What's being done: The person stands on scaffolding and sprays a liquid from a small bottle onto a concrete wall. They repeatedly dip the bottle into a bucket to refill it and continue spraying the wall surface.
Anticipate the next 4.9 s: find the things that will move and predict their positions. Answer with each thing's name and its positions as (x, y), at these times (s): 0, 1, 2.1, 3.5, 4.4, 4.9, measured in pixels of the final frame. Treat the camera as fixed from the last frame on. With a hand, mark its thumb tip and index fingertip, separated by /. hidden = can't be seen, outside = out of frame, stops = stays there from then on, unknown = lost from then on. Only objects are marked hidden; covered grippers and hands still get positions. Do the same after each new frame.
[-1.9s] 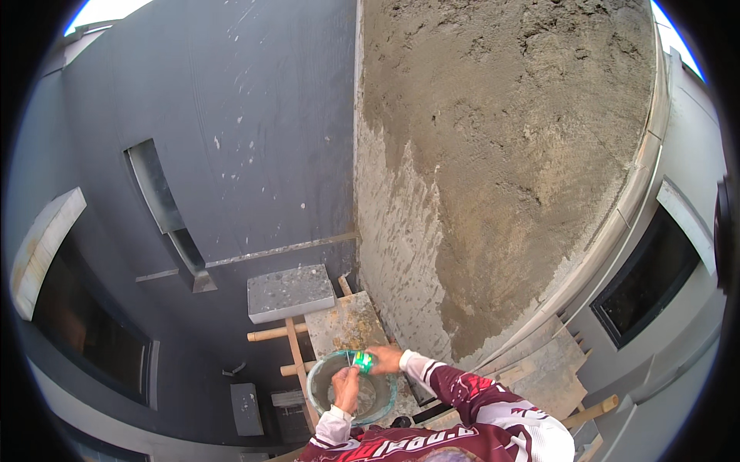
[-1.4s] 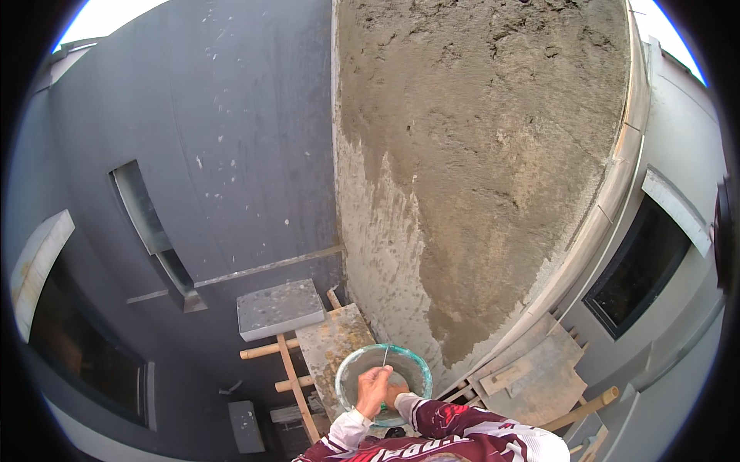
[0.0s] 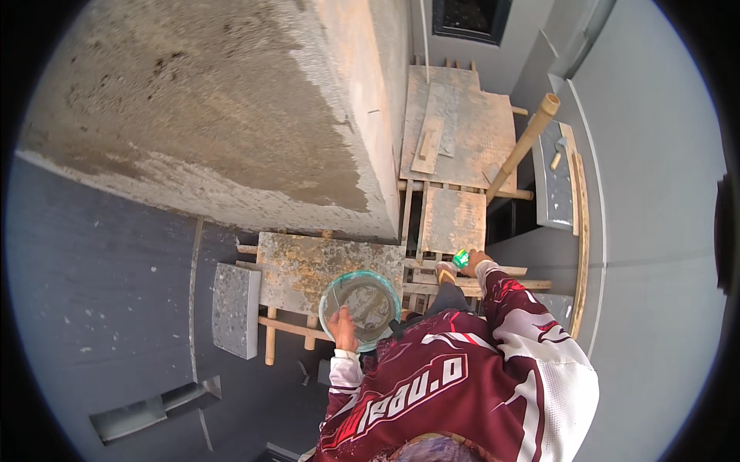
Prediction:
small green cut plastic bottle: (462, 259) (506, 291) (512, 184) (464, 186) (441, 184) (441, 184)
cement-stained green bucket: (360, 311) (439, 229) (487, 190) (494, 234) (498, 234) (497, 241)
left hand: (347, 305)/(349, 310) (448, 218)/(440, 216) (503, 187)/(502, 189) (460, 196)/(452, 192) (434, 191)/(433, 175) (443, 235)/(444, 231)
right hand: (461, 272)/(473, 256) (498, 303)/(511, 294) (499, 187)/(511, 194) (493, 228)/(495, 228) (497, 238)/(502, 240) (495, 242)/(499, 244)

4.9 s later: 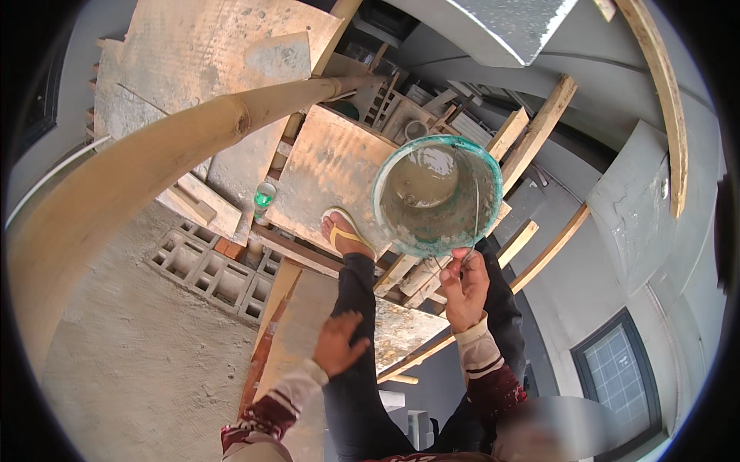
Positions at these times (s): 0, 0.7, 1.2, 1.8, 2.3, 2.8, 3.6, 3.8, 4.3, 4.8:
cement-stained green bucket: (437, 195) (433, 232) (338, 204) (313, 192) stops
left hand: (365, 342)/(357, 316) outside/(390, 447) (388, 458)/(383, 447) outside/(372, 454) outside (346, 347)/(341, 336) (353, 252)/(349, 254) (367, 262)/(348, 269) (361, 268)/(333, 257) (354, 265)/(330, 257)
right hand: (440, 274)/(453, 256) (408, 310)/(424, 289) (315, 280)/(331, 253) (424, 454)/(419, 435) outside (491, 180)/(488, 165) (444, 100)/(439, 94) (432, 81)/(427, 75) (438, 81)/(435, 73) (438, 76)/(434, 70)

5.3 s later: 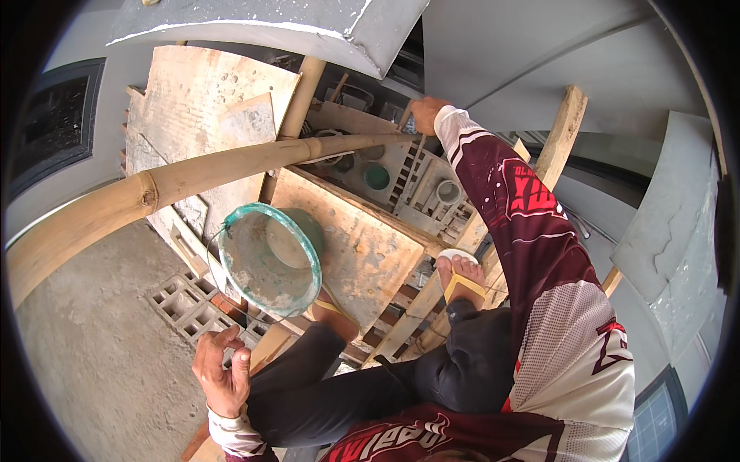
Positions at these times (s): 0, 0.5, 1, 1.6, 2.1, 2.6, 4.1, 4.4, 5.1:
right hand: (424, 124)/(422, 118) (420, 124)/(419, 119) (420, 123)/(419, 118) (419, 125)/(419, 117) (414, 125)/(414, 116) (418, 122)/(418, 116) (422, 125)/(422, 121) (420, 123)/(418, 118) (416, 137)/(414, 131)

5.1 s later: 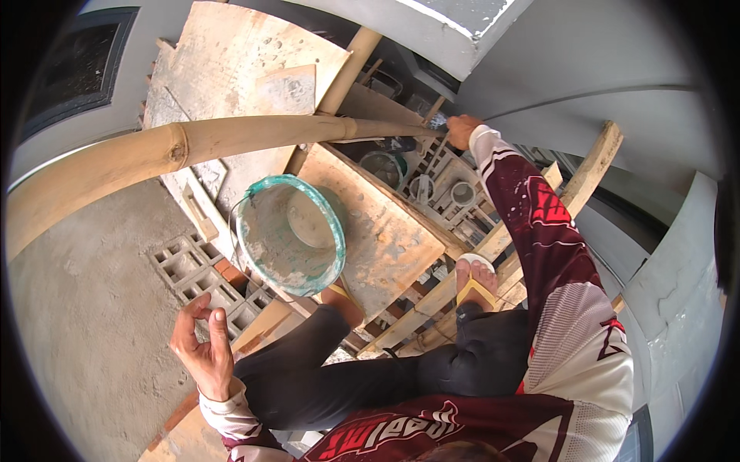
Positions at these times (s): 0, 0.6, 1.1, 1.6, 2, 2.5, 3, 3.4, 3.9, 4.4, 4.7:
green bucket with paintbrush: (380, 171) (380, 171) (380, 171) (380, 171) (380, 171) (380, 171) (380, 171) (380, 171) (409, 160) (411, 163) (416, 164)
left hand: (218, 308)/(208, 301) (225, 312)/(214, 306) (226, 320)/(214, 315) (227, 320)/(216, 314) (227, 318)/(216, 311) (228, 319)/(218, 312) (231, 316)/(217, 311) (232, 321)/(219, 315) stops
right hand: (454, 137)/(452, 131) (447, 154)/(447, 148) (435, 166)/(433, 159) (433, 164)/(433, 156) (438, 162)/(436, 155) (437, 161)/(437, 159) (437, 163)/(435, 161) (436, 161)/(434, 155) (443, 184)/(440, 179) (441, 166)/(441, 163) (447, 168)/(454, 158)

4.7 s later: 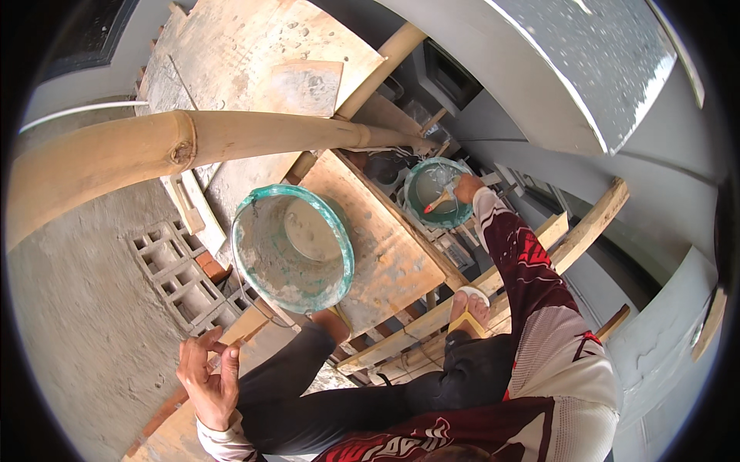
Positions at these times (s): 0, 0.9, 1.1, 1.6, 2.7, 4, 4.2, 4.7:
cement-stained green bucket: (294, 247) (294, 247) (294, 247) (278, 260) (175, 352) (299, 272) (311, 261) (313, 249)
green bucket with paintbrush: (439, 193) (445, 177) (444, 186) (380, 321) (182, 251) (223, 175) stops
left hand: (235, 346)/(218, 336) (250, 351)/(227, 327) (282, 341)/(247, 301) (225, 292)/(229, 303) (122, 394)/(134, 391) (234, 317)/(237, 321) (244, 310)/(249, 315) (247, 296)/(251, 304)
right hand: (455, 193)/(463, 183) (453, 162)/(460, 171) (450, 157)/(458, 162) (422, 236)/(432, 225) (148, 240)/(168, 233) (461, 185)/(466, 181) (469, 187)/(474, 181) (470, 195)/(474, 187)

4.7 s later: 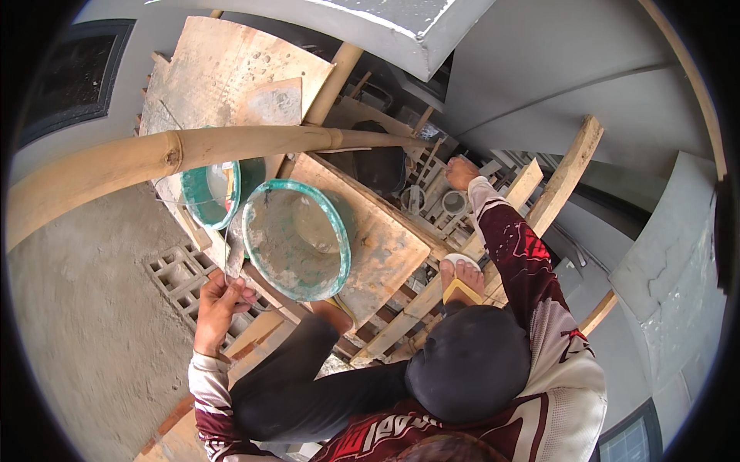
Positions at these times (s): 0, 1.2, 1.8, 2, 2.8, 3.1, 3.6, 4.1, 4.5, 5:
cement-stained green bucket: (297, 239) (295, 242) (295, 242) (294, 243) (298, 241) (296, 243) (298, 243) (297, 242) (298, 234) (332, 204)
dark green water bucket: hidden hidden hidden hidden (402, 179) (402, 179) (402, 179) (415, 176) (422, 169) (466, 142)
left hand: (237, 278)/(243, 288) (219, 281)/(214, 273) (222, 280)/(217, 274) (222, 279)/(216, 273) (224, 281)/(220, 272) (224, 282)/(218, 278) (226, 288)/(222, 277) (247, 298)/(245, 281) (247, 277)/(249, 290) (272, 246)/(267, 262)
right hand: (447, 172)/(451, 164) (444, 193)/(449, 184) (443, 186)/(446, 180) (444, 186)/(447, 181) (446, 186)/(449, 179) (445, 189)/(447, 182) (431, 205)/(426, 192) (428, 212)/(421, 201) (443, 213)/(444, 204) (462, 167)/(470, 161)

